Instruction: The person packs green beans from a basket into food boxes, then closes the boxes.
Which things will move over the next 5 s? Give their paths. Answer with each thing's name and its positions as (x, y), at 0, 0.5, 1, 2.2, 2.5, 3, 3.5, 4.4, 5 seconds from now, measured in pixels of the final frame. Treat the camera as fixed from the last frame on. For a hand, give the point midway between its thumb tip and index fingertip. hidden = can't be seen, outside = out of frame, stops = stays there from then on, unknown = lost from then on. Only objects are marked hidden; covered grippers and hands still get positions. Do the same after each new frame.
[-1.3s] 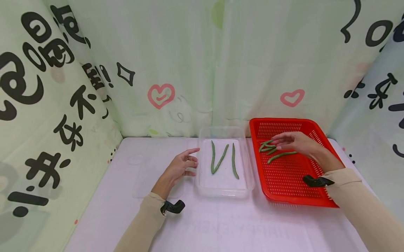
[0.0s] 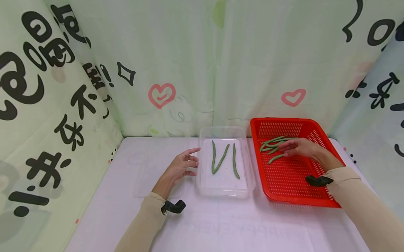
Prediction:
green bean: (283, 155) (285, 157) (286, 158) (282, 150) (282, 148) (279, 145) (274, 141) (255, 138) (246, 136)
right hand: (284, 149) (286, 152) (287, 155) (285, 152) (285, 149) (282, 143) (277, 138) (258, 136) (251, 135)

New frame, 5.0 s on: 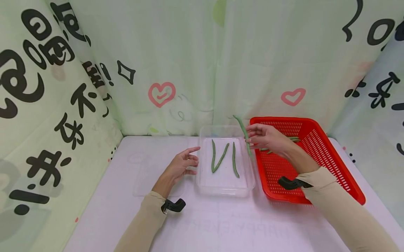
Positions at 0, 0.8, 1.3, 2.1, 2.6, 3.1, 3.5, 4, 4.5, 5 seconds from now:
green bean: (246, 135) (236, 163) stops
right hand: (250, 134) (245, 137) (257, 136) (274, 138) (278, 141) (283, 144) (285, 147) (286, 150) (283, 147) (280, 146)

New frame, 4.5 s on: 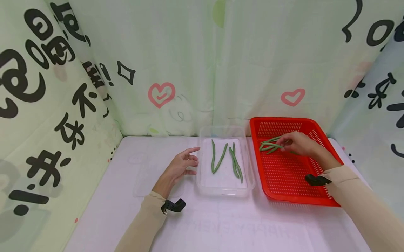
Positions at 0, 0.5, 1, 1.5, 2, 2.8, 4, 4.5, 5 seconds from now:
green bean: (281, 147) (278, 145) (275, 142) (272, 139) (266, 138) (257, 141) (240, 145) (222, 166) (222, 166)
right hand: (282, 147) (280, 146) (277, 144) (274, 139) (268, 137) (258, 137) (243, 140) (241, 142) (251, 140)

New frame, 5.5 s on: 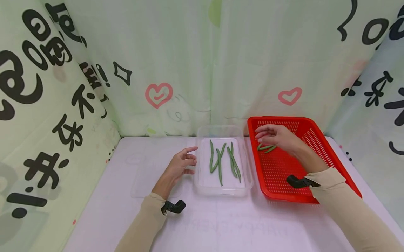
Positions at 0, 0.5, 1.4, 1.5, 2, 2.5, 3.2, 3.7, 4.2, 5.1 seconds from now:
green bean: (279, 143) (279, 143) (279, 143) (279, 143) (279, 143) (280, 146) (280, 149) (279, 146) (280, 143) (272, 136)
right hand: (261, 136) (271, 135) (279, 140) (279, 142) (280, 144) (283, 146) (282, 149) (281, 147) (283, 144) (273, 134)

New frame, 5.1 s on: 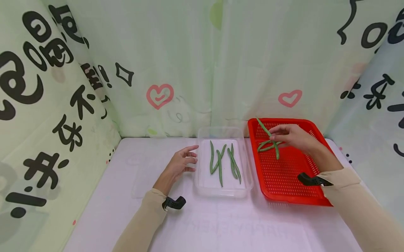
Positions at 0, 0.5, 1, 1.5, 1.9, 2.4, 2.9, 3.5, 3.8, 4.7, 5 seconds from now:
green bean: (272, 138) (260, 139) (248, 142) (226, 163) stops
right hand: (273, 135) (262, 136) (251, 139) (245, 139) (256, 136) (266, 135) (273, 139) (276, 140) (277, 142) (278, 148) (279, 150)

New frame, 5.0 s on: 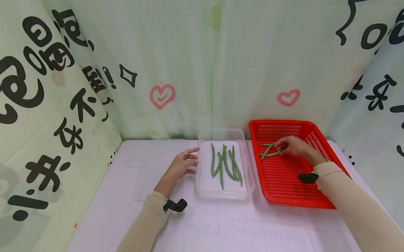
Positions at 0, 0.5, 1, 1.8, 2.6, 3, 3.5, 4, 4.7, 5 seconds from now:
green bean: (280, 152) (281, 156) (286, 158) (282, 153) (274, 141) (265, 143) (257, 144) (249, 146) (241, 145) (229, 156)
right hand: (280, 151) (282, 156) (287, 159) (285, 155) (276, 139) (268, 141) (260, 140) (251, 142) (244, 142) (242, 141)

